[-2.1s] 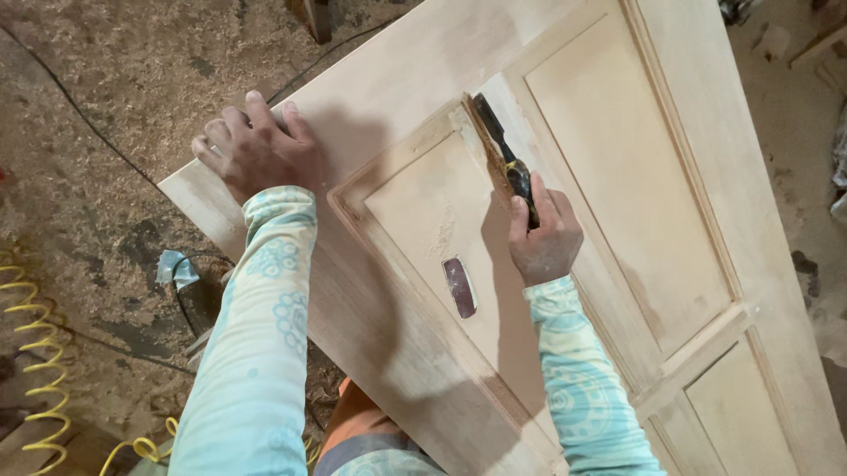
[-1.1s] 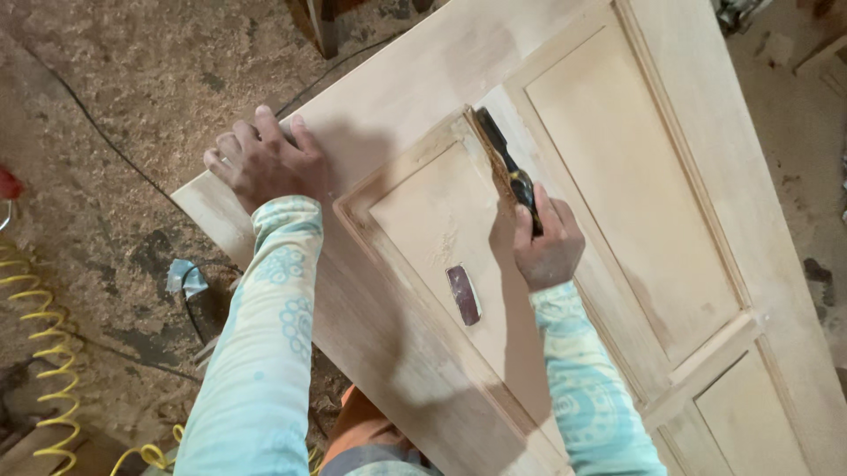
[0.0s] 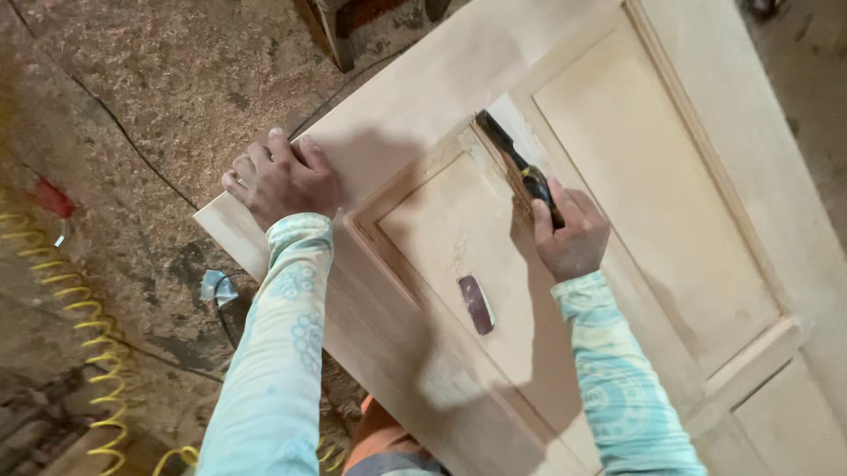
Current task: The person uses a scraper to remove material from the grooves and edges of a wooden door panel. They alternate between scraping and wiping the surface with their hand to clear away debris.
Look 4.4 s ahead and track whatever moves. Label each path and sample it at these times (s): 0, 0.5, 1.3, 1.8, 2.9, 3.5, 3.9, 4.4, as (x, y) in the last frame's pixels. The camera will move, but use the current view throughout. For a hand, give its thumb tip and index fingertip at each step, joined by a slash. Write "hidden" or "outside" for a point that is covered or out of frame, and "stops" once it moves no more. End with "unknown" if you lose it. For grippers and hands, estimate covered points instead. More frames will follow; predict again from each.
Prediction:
black and yellow chisel: (521, 168) (521, 169) (514, 172) (447, 218) (467, 194) (515, 223) (584, 210) (649, 163)
left hand: (300, 142)/(268, 133) (302, 140)/(274, 131) (307, 137)/(277, 132) (435, 181)/(437, 139) (500, 175)/(521, 143) (498, 177)/(505, 154) (464, 113)/(452, 70) (459, 82)/(426, 103)
right hand: (536, 203)/(548, 180) (533, 204)/(547, 182) (520, 205)/(534, 184) (427, 249)/(446, 226) (457, 208)/(470, 191) (498, 252)/(530, 226) (581, 255)/(602, 222) (665, 157)/(697, 140)

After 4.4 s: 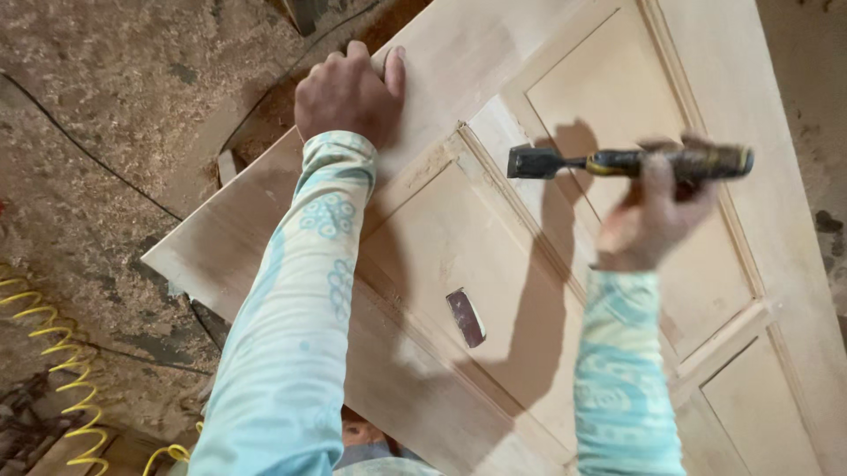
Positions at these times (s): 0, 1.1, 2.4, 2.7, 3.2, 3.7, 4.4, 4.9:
black and yellow chisel: (622, 163) (535, 67) (540, 66) (542, 66) (538, 74) (562, 80) (630, 169) (630, 169)
folded maroon sandpaper: (466, 317) (466, 317) (466, 317) (466, 317) (466, 317) (466, 317) (466, 317) (499, 156)
left hand: (397, 50)/(360, 74) (410, 65)/(371, 87) (409, 59)/(371, 80) (408, 58)/(369, 80) (407, 57)/(368, 77) (407, 54)/(369, 74) (401, 52)/(365, 71) (397, 41)/(360, 69)
right hand: (640, 159)/(680, 138) (527, 51)/(517, 58) (552, 48)/(530, 53) (560, 39)/(536, 45) (527, 62)/(521, 65) (548, 88)/(542, 84) (492, 302)/(511, 295) (493, 156)/(510, 152)

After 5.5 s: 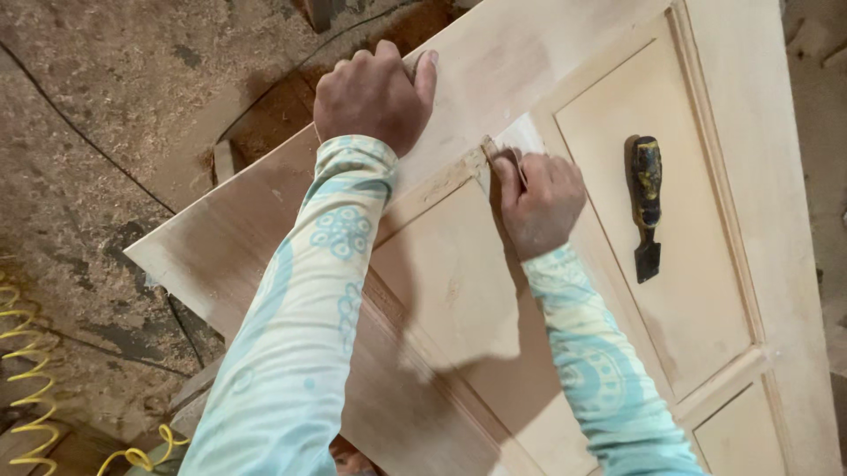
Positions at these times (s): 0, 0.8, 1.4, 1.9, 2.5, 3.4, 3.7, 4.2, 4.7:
folded maroon sandpaper: (511, 164) (516, 154) (513, 132) (501, 146) (505, 163) (377, 272) (375, 227) (373, 214) (374, 199)
left hand: (427, 50)/(387, 72) (428, 51)/(388, 74) (430, 52)/(389, 76) (429, 55)/(388, 79) (413, 59)/(377, 75) (369, 117)/(335, 77) (327, 125)/(295, 157) (331, 124)/(301, 153) (320, 127)/(293, 156)
right hand: (495, 147)/(517, 163) (498, 135)/(516, 151) (493, 122)/(513, 135) (490, 154)/(512, 155) (487, 150)/(509, 169) (388, 262)/(393, 251) (379, 233)/(402, 209) (386, 229)/(399, 206) (362, 229)/(378, 209)

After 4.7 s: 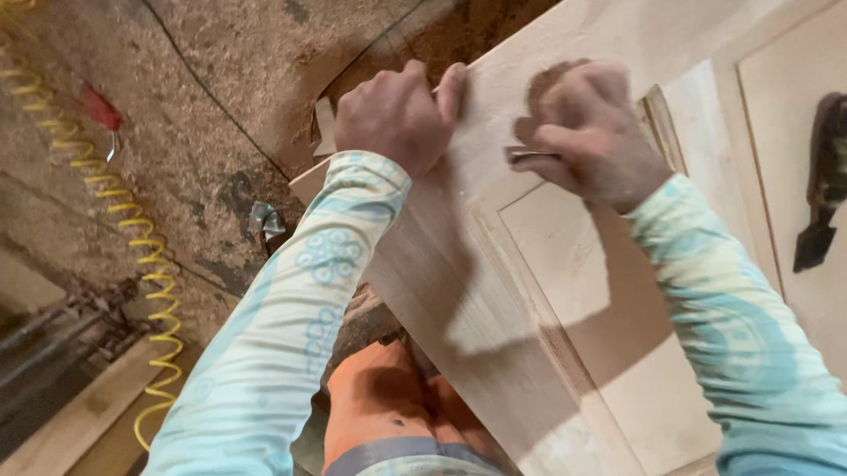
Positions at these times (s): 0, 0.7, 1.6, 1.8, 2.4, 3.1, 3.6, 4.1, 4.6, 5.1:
black and yellow chisel: (826, 182) (826, 182) outside outside (658, 150) (620, 162) (616, 164) (616, 174) (610, 181) (612, 180)
folded maroon sandpaper: (532, 156) (478, 192) (500, 249) stops
left hand: (453, 68)/(415, 101) (454, 69)/(415, 100) (451, 71)/(409, 125) (457, 74)/(417, 114) (460, 73)/(418, 118) (470, 72)/(431, 88) (468, 74)/(437, 77) (469, 77)/(436, 85) (468, 75)/(438, 80) (472, 71)/(434, 81)
right hand: (486, 186)/(507, 165) (495, 197)/(508, 182) outside outside (654, 169)/(643, 146) (655, 126)/(617, 153) (646, 132)/(606, 156) (646, 142)/(605, 167) (638, 150)/(604, 177) (635, 150)/(602, 173)

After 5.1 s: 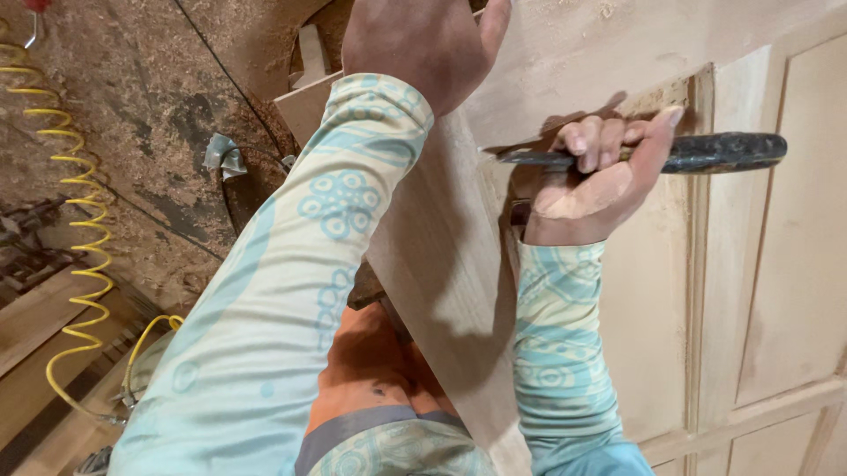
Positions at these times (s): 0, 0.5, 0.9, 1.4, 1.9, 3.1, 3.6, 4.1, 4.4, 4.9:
black and yellow chisel: (642, 156) (639, 160) (639, 164) (628, 162) (637, 164) (636, 163) (629, 160) (612, 175) (705, 219) (658, 281)
left hand: outside/(460, 3) outside/(466, 1) outside/(468, 1) outside/(467, 5) outside/(464, 16) (512, 6)/(462, 22) unknown
right hand: (682, 122)/(636, 146) (683, 126)/(635, 150) (676, 126)/(630, 157) (669, 123)/(627, 156) (676, 130)/(632, 157) (673, 127)/(631, 156) (651, 126)/(617, 153) (635, 135)/(606, 160) (707, 188)/(701, 197) (632, 269)/(680, 261)

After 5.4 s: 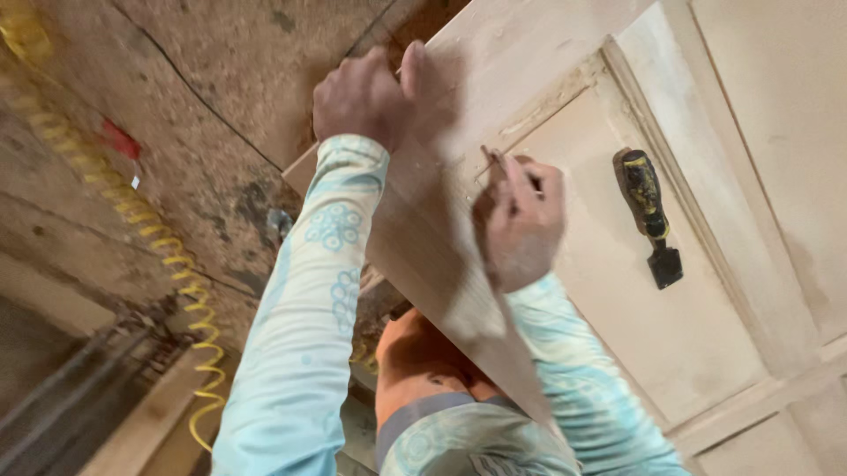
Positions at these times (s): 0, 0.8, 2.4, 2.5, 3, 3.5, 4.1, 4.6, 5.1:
folded maroon sandpaper: (500, 164) (482, 170) (607, 419) (610, 429) (664, 425) (674, 405) (689, 355) (728, 337) (679, 253)
left hand: (418, 45)/(381, 75) (430, 52)/(396, 77) (474, 175)/(472, 133) (504, 253)/(528, 221) (545, 310)/(561, 270) (540, 307)/(550, 267) (528, 326)/(535, 286) (568, 278)/(605, 261) outside
right hand: (500, 183)/(501, 156) (466, 215)/(465, 184) (592, 439)/(616, 431) (602, 448)/(621, 436) (669, 433)/(679, 429) (671, 416)/(679, 414) (673, 342)/(715, 328) (726, 337)/(729, 349) (666, 258)/(684, 241)

